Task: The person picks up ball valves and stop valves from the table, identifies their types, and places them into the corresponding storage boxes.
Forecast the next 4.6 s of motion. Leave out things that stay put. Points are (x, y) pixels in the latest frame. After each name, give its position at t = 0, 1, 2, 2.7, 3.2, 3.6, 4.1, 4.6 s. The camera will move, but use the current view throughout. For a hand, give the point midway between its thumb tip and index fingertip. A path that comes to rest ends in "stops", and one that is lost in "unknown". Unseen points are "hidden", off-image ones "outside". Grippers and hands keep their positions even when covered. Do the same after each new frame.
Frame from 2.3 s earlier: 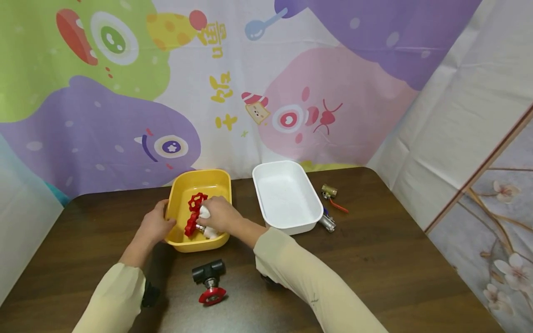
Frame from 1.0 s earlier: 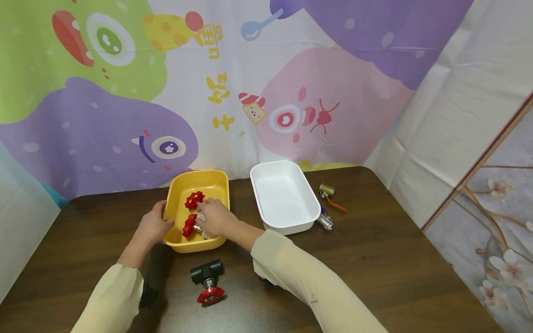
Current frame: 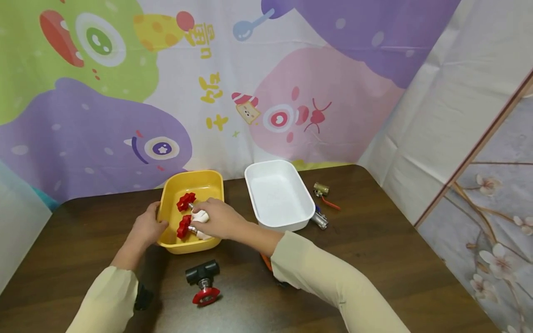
right hand: (195, 216) (194, 245) (196, 266) (197, 269) (196, 270) stops

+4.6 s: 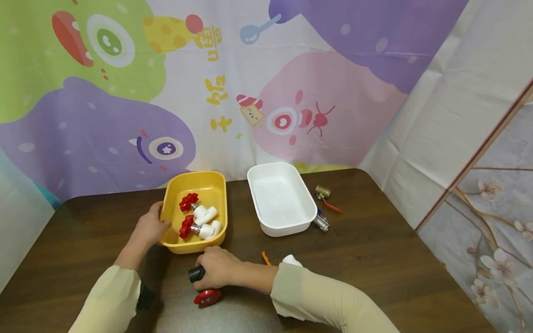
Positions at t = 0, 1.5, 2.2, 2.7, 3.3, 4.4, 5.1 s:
black stop valve with red handwheel: (203, 283) (210, 279) (210, 241) (213, 214) (214, 199) (203, 208) (202, 207)
right hand: (199, 274) (204, 265) (206, 232) (210, 205) (210, 192) (201, 200) (197, 200)

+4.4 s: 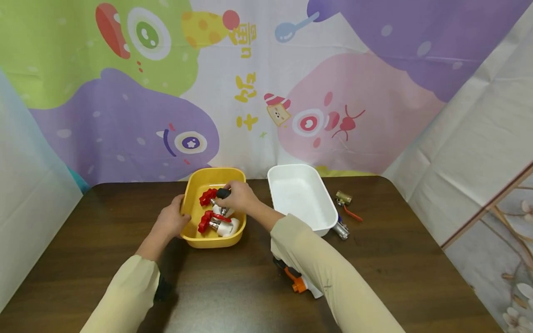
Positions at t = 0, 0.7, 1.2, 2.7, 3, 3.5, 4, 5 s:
black stop valve with red handwheel: (223, 204) (222, 204) (222, 204) (227, 203) (229, 203) (233, 202) (237, 200) (237, 200)
left hand: (188, 204) (188, 204) (188, 204) (189, 204) (188, 204) (189, 204) (187, 204) (200, 190)
right hand: (221, 196) (217, 197) (218, 194) (222, 196) (223, 195) (232, 196) (245, 193) (286, 187)

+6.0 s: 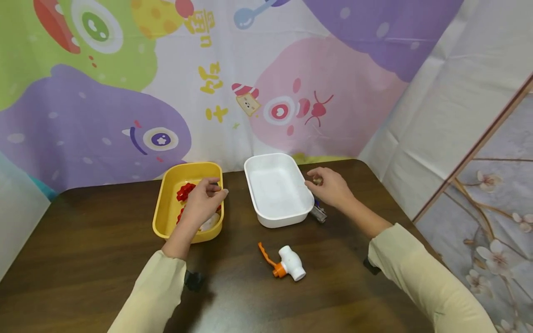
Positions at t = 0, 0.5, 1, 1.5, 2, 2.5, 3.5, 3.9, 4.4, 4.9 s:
silver ball valve with blue lever: (318, 213) (318, 213) (318, 213) (318, 213) (318, 213) (318, 206) (317, 204) (320, 195) (322, 186) (317, 183)
left hand: (223, 185) (232, 186) (237, 187) (244, 191) (251, 196) stops
right hand: (302, 178) (315, 183) (316, 189) (314, 197) (310, 201) (308, 201) (309, 203) (314, 197) (318, 187) (311, 183)

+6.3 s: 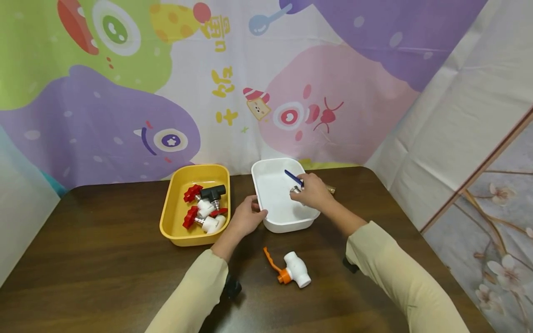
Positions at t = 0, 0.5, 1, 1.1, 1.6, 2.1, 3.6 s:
silver ball valve with blue lever: (296, 184) (288, 186) (280, 186) (279, 187) (273, 189) (271, 189) (270, 194)
right hand: (290, 186) (283, 188) (276, 188) (275, 189) (269, 191) (267, 192) (266, 196)

